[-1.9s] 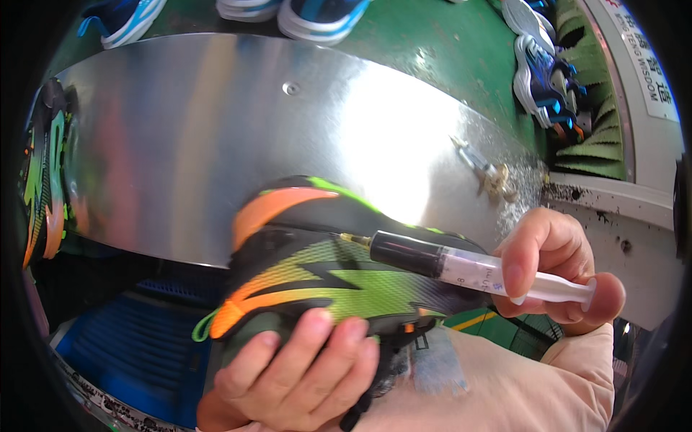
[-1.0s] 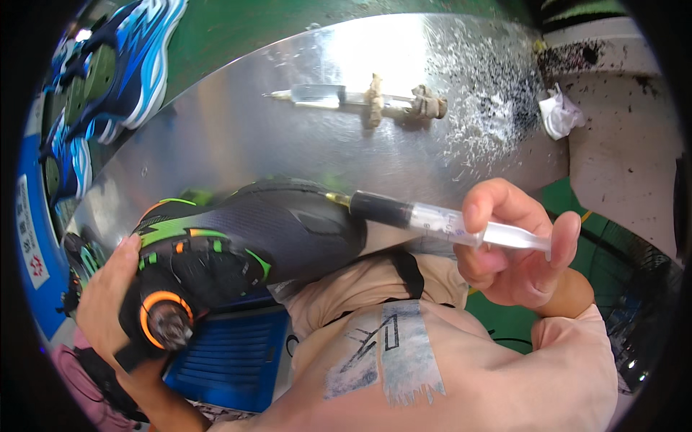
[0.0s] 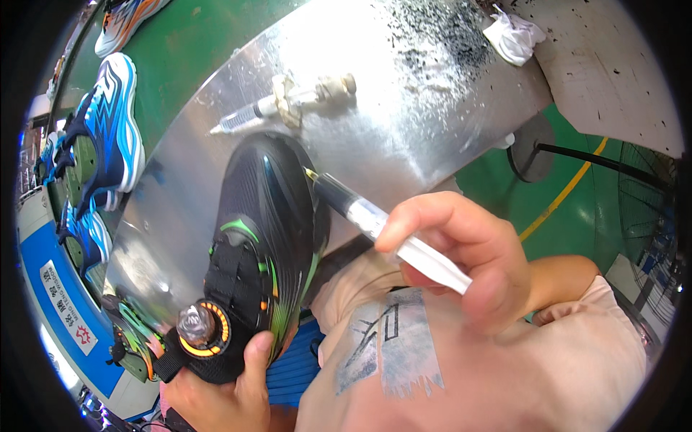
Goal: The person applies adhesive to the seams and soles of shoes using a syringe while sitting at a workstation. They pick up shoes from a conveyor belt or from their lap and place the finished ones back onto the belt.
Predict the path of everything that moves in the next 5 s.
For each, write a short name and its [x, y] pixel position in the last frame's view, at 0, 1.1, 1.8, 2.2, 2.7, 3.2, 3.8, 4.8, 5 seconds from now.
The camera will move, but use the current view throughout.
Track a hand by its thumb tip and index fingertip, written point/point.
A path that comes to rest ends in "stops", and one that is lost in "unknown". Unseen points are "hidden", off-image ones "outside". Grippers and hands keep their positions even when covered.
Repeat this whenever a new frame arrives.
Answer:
syringe with black adhesive: [384, 229] [193, 252] outside [456, 8] outside [479, 46] [128, 313] [166, 331] [190, 351]
black, green and orange sneaker: [254, 259] [250, 287] [106, 41] outside outside stops
black, green and orange sneaker: [132, 337] [132, 337] [132, 337] [132, 337] [128, 341] [163, 283] [220, 294] [232, 297] [239, 306]
left hand: [261, 354]/[212, 338] [222, 348]/[176, 336] [63, 74]/[58, 86] unknown
right hand: [531, 292]/[374, 223] [353, 361]/[296, 127] [434, 83]/[437, 19] [452, 102]/[455, 26] [465, 61]/[457, 7] [497, 82]/[474, 43] unknown

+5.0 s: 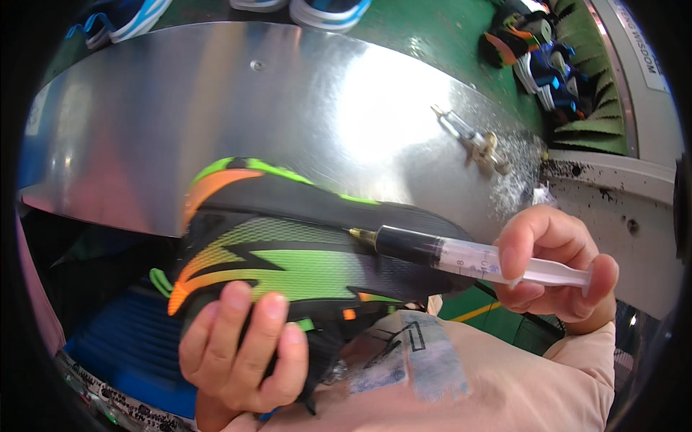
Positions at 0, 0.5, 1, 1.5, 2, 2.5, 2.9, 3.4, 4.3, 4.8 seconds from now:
syringe with black adhesive: [470, 259] [535, 272] [517, 216] [528, 210] [537, 240] [511, 284] [564, 204] [543, 190] stops
clear syringe with taped grips: [472, 141] [472, 141] [472, 141] [472, 141] [472, 141] [472, 141] [472, 141] [465, 146] [521, 150] [498, 152]
black, green and orange sneaker: [308, 248] [336, 243] [334, 188] [402, 195] [435, 210] [426, 218] [353, 199] [375, 181] [331, 188] [329, 173]
left hand: [288, 335]/[294, 329] [286, 322]/[275, 304] [264, 235]/[311, 87] [422, 295]/[417, 212] [469, 296]/[446, 279] [455, 269]/[438, 247] [389, 231]/[325, 173] [394, 239]/[442, 197] [415, 299]/[419, 276] [481, 339]/[503, 260]
right hand: [640, 249]/[480, 261] [642, 285]/[549, 272] [576, 225]/[507, 217] [567, 237]/[509, 212] [576, 271]/[509, 236] [494, 353]/[496, 290] [552, 235]/[563, 208] [479, 171]/[476, 154] [646, 181]/[517, 124] [626, 181]/[447, 139]

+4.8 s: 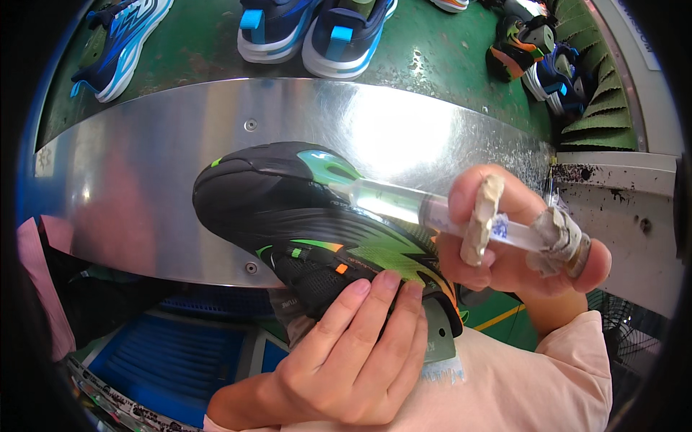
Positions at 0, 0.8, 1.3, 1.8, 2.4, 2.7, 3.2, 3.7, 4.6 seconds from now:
clear syringe with taped grips: [460, 218] [534, 275] [525, 251] [448, 311] [550, 283] [553, 251] [550, 244] [556, 240] [535, 198]
black, green and orange sneaker: [324, 232] [342, 260] [346, 244] [337, 232] [365, 245] [422, 226] [477, 193] [398, 242] [386, 236]
left hand: [454, 368]/[465, 311] [376, 342]/[387, 331] [384, 335]/[392, 322] [398, 336]/[395, 318] [393, 320]/[403, 314] [430, 269]/[474, 247] [499, 166]/[505, 100] [412, 312]/[412, 316] [392, 318]/[403, 318]
right hand: [593, 243]/[425, 195] [647, 254]/[536, 258] [631, 127]/[492, 242] [449, 354]/[443, 242] [642, 301]/[512, 261] [610, 266]/[509, 245] [571, 294]/[510, 229] [563, 278]/[540, 211] [500, 225]/[534, 181]

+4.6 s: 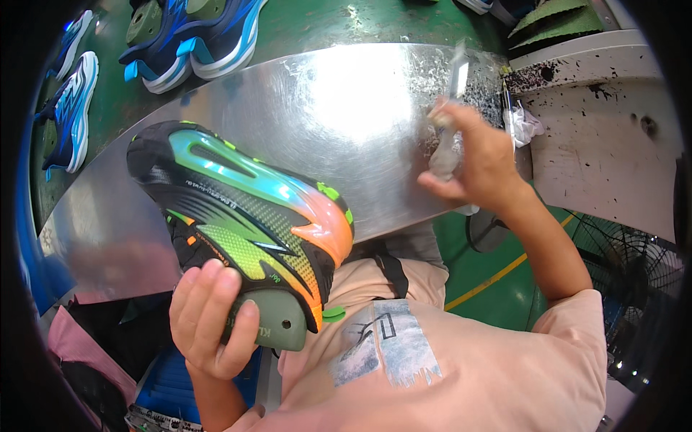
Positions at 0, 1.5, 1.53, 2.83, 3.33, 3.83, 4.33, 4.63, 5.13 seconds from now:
clear syringe with taped grips: [450, 119] [483, 25] [483, 38] [451, 174] [429, 166] [453, 152] [481, 197] [490, 196] [93, 197]
black, green and orange sneaker: [247, 221] [275, 203] [277, 199] outside stops
blue and white sneaker: [222, 35] [222, 35] [222, 35] outside [187, 238] [233, 215] [233, 215] [218, 212] [213, 247]
left hand: [254, 305]/[253, 306] [285, 303]/[281, 286] [280, 311]/[266, 286] outside [179, 318]/[130, 294] [109, 38]/[93, 25] [135, 73]/[117, 19] [232, 273]/[250, 206] [283, 332]/[284, 303]
right hand: [417, 167]/[440, 96] [442, 45]/outside [443, 65]/[480, 17] [425, 225]/[435, 155] [468, 186]/[485, 137] [429, 225]/[445, 155] [459, 256]/[466, 183] [471, 266]/[481, 180] unknown

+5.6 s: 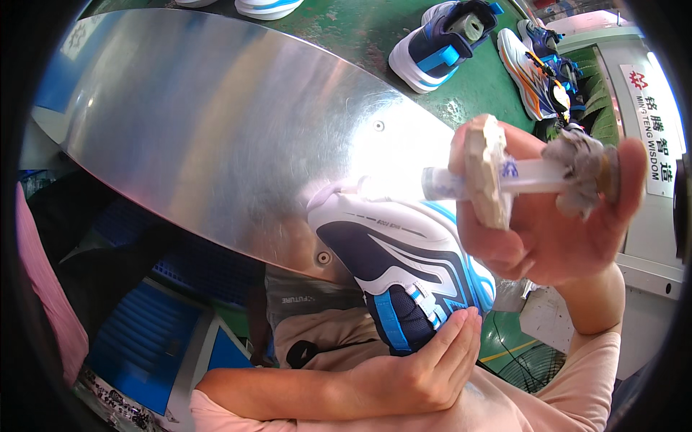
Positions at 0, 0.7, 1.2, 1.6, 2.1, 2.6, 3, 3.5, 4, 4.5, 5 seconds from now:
clear syringe with taped grips: [497, 176] [529, 334] [535, 307] [547, 304] [546, 322] [525, 301] [530, 279] [548, 328] [553, 309] [539, 316] [536, 284]
blue and white sneaker: [405, 265] [427, 279] [475, 280] [503, 269] [501, 287] [502, 286] [417, 315] [394, 316] [431, 273] [454, 220] [489, 241]
left hand: [452, 364]/[460, 334] [446, 349]/[451, 337] [483, 315]/[488, 295] [511, 281]/[533, 245] [533, 265]/[535, 232] [516, 299]/[535, 266] [414, 344]/[437, 349] [388, 360]/[408, 364] [429, 310]/[484, 277] [491, 248]/[487, 177] [527, 248]/[524, 196]
right hand: [644, 140]/[481, 154] [584, 367]/[517, 322] [567, 319]/[507, 305] [562, 321]/[515, 297] [555, 361]/[515, 308] [546, 306]/[529, 294] [585, 260]/[497, 277] [591, 346]/[538, 326] [573, 338]/[522, 311] [527, 370]/[527, 305] [526, 299]/[537, 268]

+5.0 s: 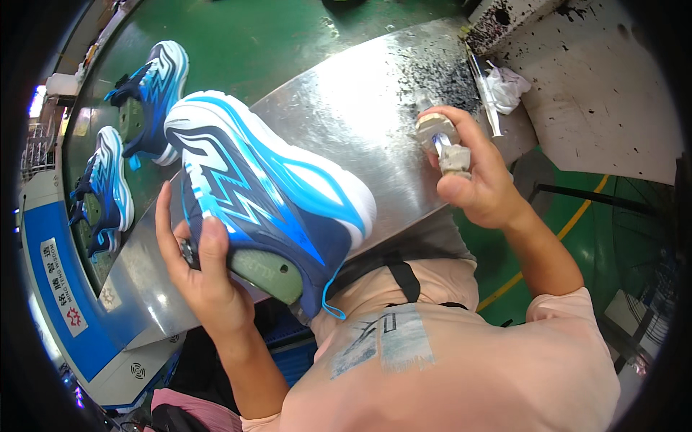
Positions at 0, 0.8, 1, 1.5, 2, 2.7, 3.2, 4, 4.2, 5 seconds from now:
clear syringe with taped grips: [438, 135] [457, 187] [455, 195] [494, 209] [449, 155] [426, 168] [446, 173] [121, 268] [118, 274] [142, 294]
blue and white sneaker: [265, 200] [274, 186] [274, 188] [269, 196] [246, 3] [229, 0] stops
blue and white sneaker: [149, 99] [149, 99] [149, 99] [149, 99] [149, 99] [149, 125] [210, 193] [260, 252] stops
left hand: [214, 221]/[177, 188] [240, 174]/[206, 148] [239, 175]/[207, 148] [217, 205]/[177, 174] outside [125, 121]/[106, 84] [149, 273]/[139, 178] [241, 337]/[232, 321] [242, 337]/[237, 324] [239, 334]/[238, 320]
right hand: [433, 181]/[431, 103] [588, 172]/[447, 176] [592, 186]/[442, 178] [578, 275]/[490, 181] [457, 227]/[433, 142] [425, 248]/[408, 164] [428, 231]/[423, 149] [40, 216]/[111, 259] [48, 228]/[109, 273] [107, 315]/[148, 256]

